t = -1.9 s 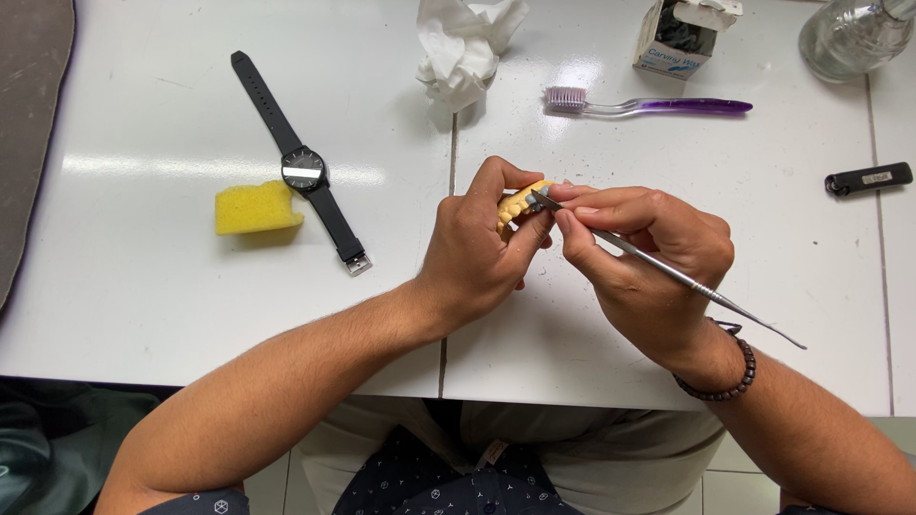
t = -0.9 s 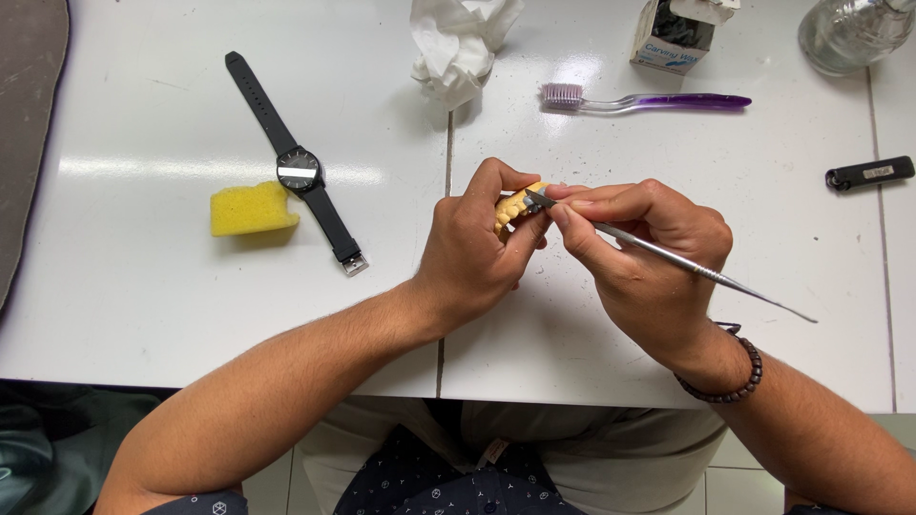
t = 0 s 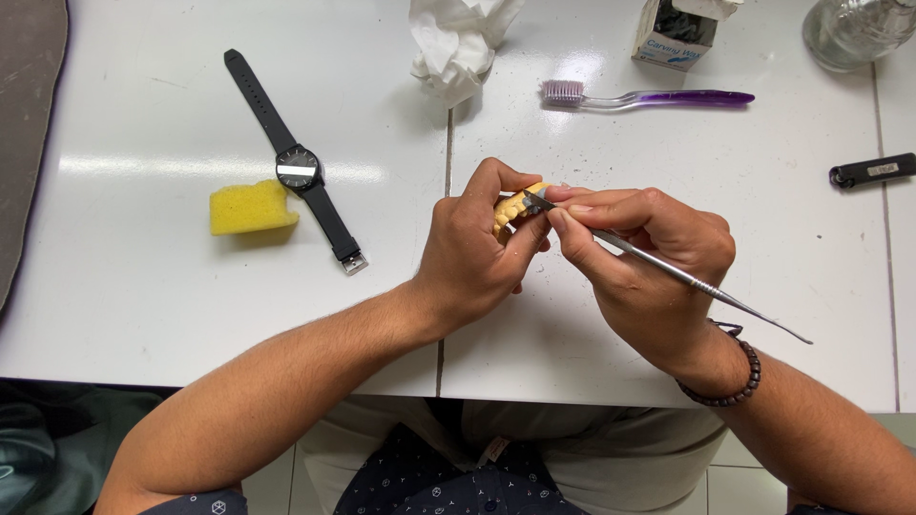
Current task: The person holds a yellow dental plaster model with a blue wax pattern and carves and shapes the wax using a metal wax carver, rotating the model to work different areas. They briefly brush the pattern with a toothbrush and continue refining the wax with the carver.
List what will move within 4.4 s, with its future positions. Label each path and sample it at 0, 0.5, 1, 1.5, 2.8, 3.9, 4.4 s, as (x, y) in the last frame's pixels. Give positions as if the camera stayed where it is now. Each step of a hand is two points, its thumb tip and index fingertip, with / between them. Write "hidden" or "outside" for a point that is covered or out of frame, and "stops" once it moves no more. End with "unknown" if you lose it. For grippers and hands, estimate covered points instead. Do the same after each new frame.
yellow dental model with blue wax: (518, 205) (541, 220) (531, 221) stops
metal wax carver: (668, 267) (721, 245) (689, 308) (685, 301) (673, 311) (672, 319) (677, 319)
left hand: (550, 213)/(533, 195) (573, 237)/(554, 216) (565, 232)/(551, 211) stops
right hand: (563, 216)/(578, 216) (620, 191)/(640, 200) (576, 231)/(604, 244) (574, 228)/(599, 241) (566, 228)/(594, 239) (568, 238)/(597, 248) (570, 237)/(602, 250)

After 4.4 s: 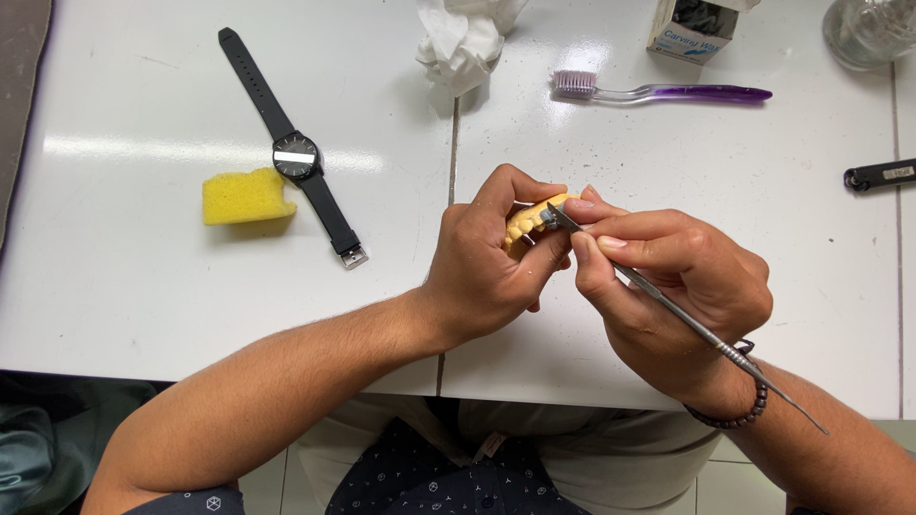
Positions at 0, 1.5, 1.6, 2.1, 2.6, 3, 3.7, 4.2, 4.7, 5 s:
metal wax carver: (687, 319) (709, 306) (711, 304) (784, 235) (793, 218) (744, 243) (720, 311) (705, 317) stops
left hand: (570, 227)/(555, 201) (574, 232)/(553, 197) (573, 232)/(552, 198) (585, 237)/(559, 215) (592, 256)/(570, 238) (589, 247)/(567, 222) (577, 238)/(554, 199) (576, 241)/(553, 203) stops
right hand: (577, 231)/(611, 245) (589, 230)/(618, 244) (588, 226)/(617, 240) (700, 182)/(717, 176) (772, 188)/(667, 176) (681, 202)/(655, 197) (598, 233)/(627, 245) (588, 239)/(620, 251) (590, 240)/(620, 256) (589, 242)/(615, 257)

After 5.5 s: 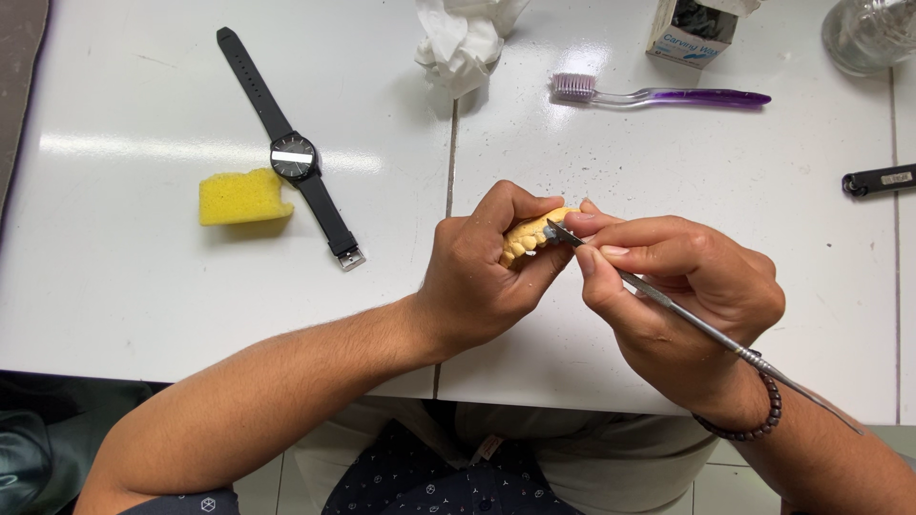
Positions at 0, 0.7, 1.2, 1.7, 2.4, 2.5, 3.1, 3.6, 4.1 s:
yellow dental model with blue wax: (534, 235) (534, 234) (535, 234) (541, 226) (550, 235) (552, 237) (556, 242) (542, 242) (540, 244)
metal wax carver: (703, 325) (702, 324) (700, 324) (775, 252) (706, 303) (737, 274) (749, 247) (731, 293) (713, 324)
left hand: (576, 245)/(553, 211) (574, 244)/(552, 209) (572, 244)/(551, 213) (584, 248)/(559, 231) (588, 272)/(574, 248) (591, 272)/(579, 245) (599, 272)/(577, 237) (578, 252)/(554, 216) (576, 253)/(551, 216)
right hand: (589, 243)/(617, 255) (585, 243)/(616, 259) (586, 241)/(617, 253) (692, 187)/(678, 174) (636, 220)/(584, 210) (664, 194)/(612, 185) (681, 215)/(652, 204) (608, 250)/(637, 238) (601, 257)/(636, 263)

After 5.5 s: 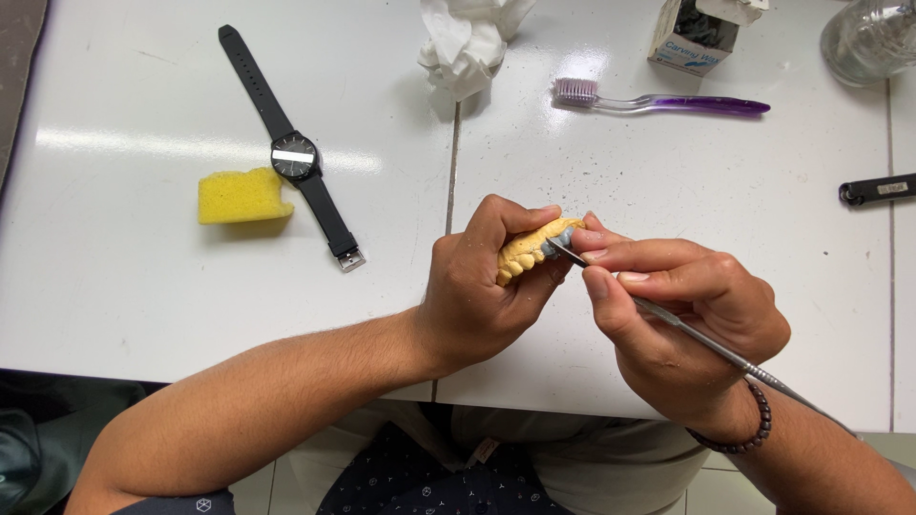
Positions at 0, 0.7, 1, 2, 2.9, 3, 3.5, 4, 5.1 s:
yellow dental model with blue wax: (537, 248) (545, 247) (547, 235) (553, 281) (535, 215) (539, 219) (546, 251) (546, 252) (545, 267)
metal wax carver: (701, 336) (778, 288) (800, 245) (731, 319) (664, 362) (719, 361) (736, 275) (737, 258) (731, 261)
left hand: (571, 257)/(545, 217) (589, 270)/(560, 229) (589, 270)/(567, 243) (589, 293)/(594, 251) (577, 246)/(564, 213) (586, 256)/(568, 220) (591, 293)/(570, 265) (580, 300)/(560, 274) (560, 310)/(547, 285)
right hand: (598, 265)/(633, 271) (701, 229)/(701, 198) (737, 205)/(654, 160) (630, 267)/(638, 248) (607, 313)/(588, 277) (686, 313)/(616, 254) (617, 252)/(619, 242) (617, 248)/(622, 240) (598, 268)/(622, 274)

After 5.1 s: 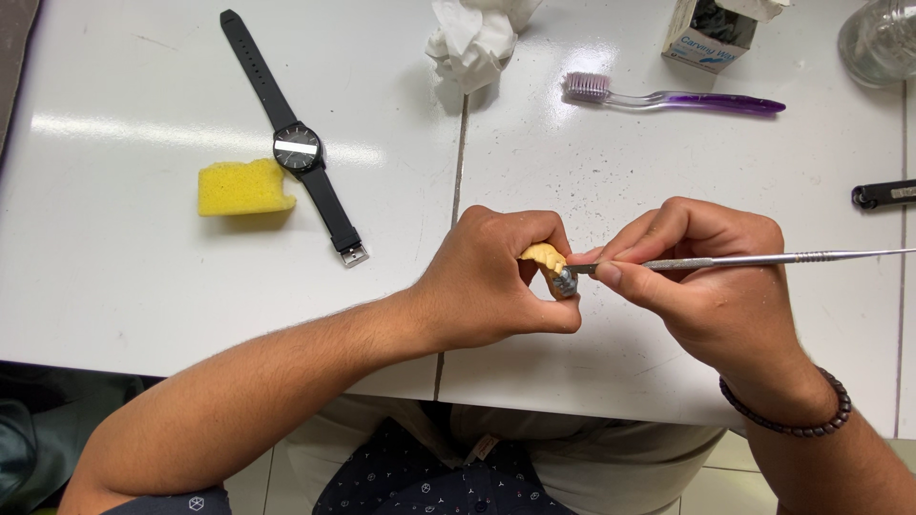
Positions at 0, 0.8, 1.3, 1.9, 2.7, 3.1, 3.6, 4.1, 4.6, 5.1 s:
yellow dental model with blue wax: (551, 263) (548, 248) (552, 200) (541, 190) (522, 192) (525, 199) (524, 193) (518, 182) (517, 178) (530, 187)
metal wax carver: (741, 260) (842, 198) (644, 177) stops
purple toothbrush: (673, 99) (673, 99) (673, 99) (692, 68) (643, 211) (672, 193) (665, 226) (648, 240) (769, 124) (846, 159)
left hand: (566, 307)/(553, 282) (567, 286)/(552, 266) (576, 234)/(560, 217) (565, 230)/(552, 199) (547, 241)/(528, 196) (552, 242)/(535, 197) (550, 236)/(529, 192) (550, 233)/(526, 178) (560, 218)/(522, 175) (575, 225)/(553, 187)
right hand: (605, 266)/(629, 272) (698, 193)/(726, 185) (844, 173)/(849, 180) (687, 59)/(681, 56) (635, 225)/(631, 215) (649, 203)/(645, 197) (655, 220)/(655, 212) (634, 228)/(637, 213) (728, 134)/(755, 125) (639, 196)/(670, 197)

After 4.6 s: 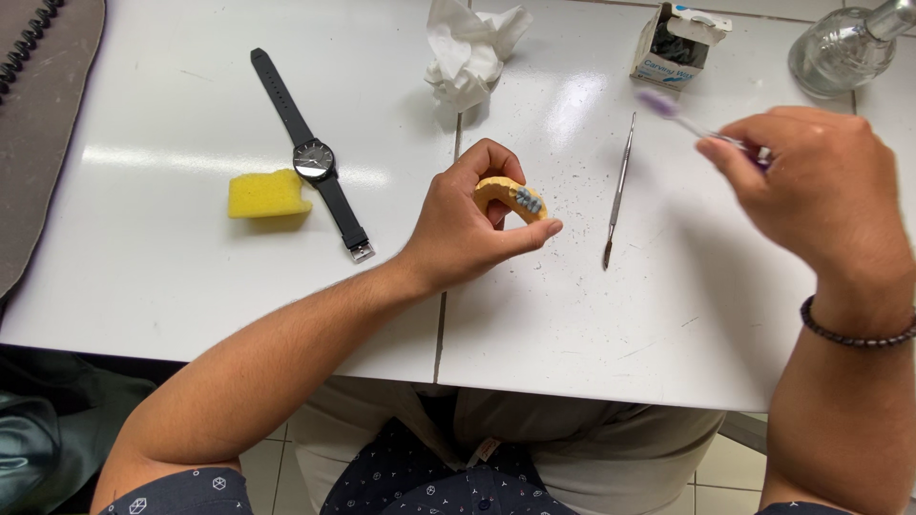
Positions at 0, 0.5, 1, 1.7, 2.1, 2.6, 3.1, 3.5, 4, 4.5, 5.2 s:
yellow dental model with blue wax: (511, 195) (524, 203) (526, 207) (534, 208) (537, 212) (555, 276) (556, 248) (492, 155) (455, 164) (452, 194) (534, 208)
metal wax carver: (620, 190) (624, 190) (657, 177) (854, 114) (828, 139) (790, 204) (754, 208) (736, 161) (670, 181) (663, 208) (696, 199)
purple toothbrush: (710, 136) (769, 162) stops
left hand: (552, 230)/(516, 192) (566, 236)/(545, 202) (566, 238)/(554, 201) (576, 241)/(565, 211) (576, 241)/(570, 211) (588, 301)/(586, 270) (586, 270)/(581, 238) (526, 163)/(508, 131) (489, 168)/(473, 140) (485, 204)/(475, 180) (571, 224)/(563, 192)
right hand: (704, 151)/(728, 143) (628, 211)/(658, 211) (654, 198)/(665, 175) (791, 67)/(745, 99) (733, 86)/(734, 77) (732, 145)/(733, 149) (703, 143)/(712, 144) (675, 85)/(673, 84) (607, 128)/(611, 125) (595, 165)/(602, 161) (598, 181)/(601, 169)

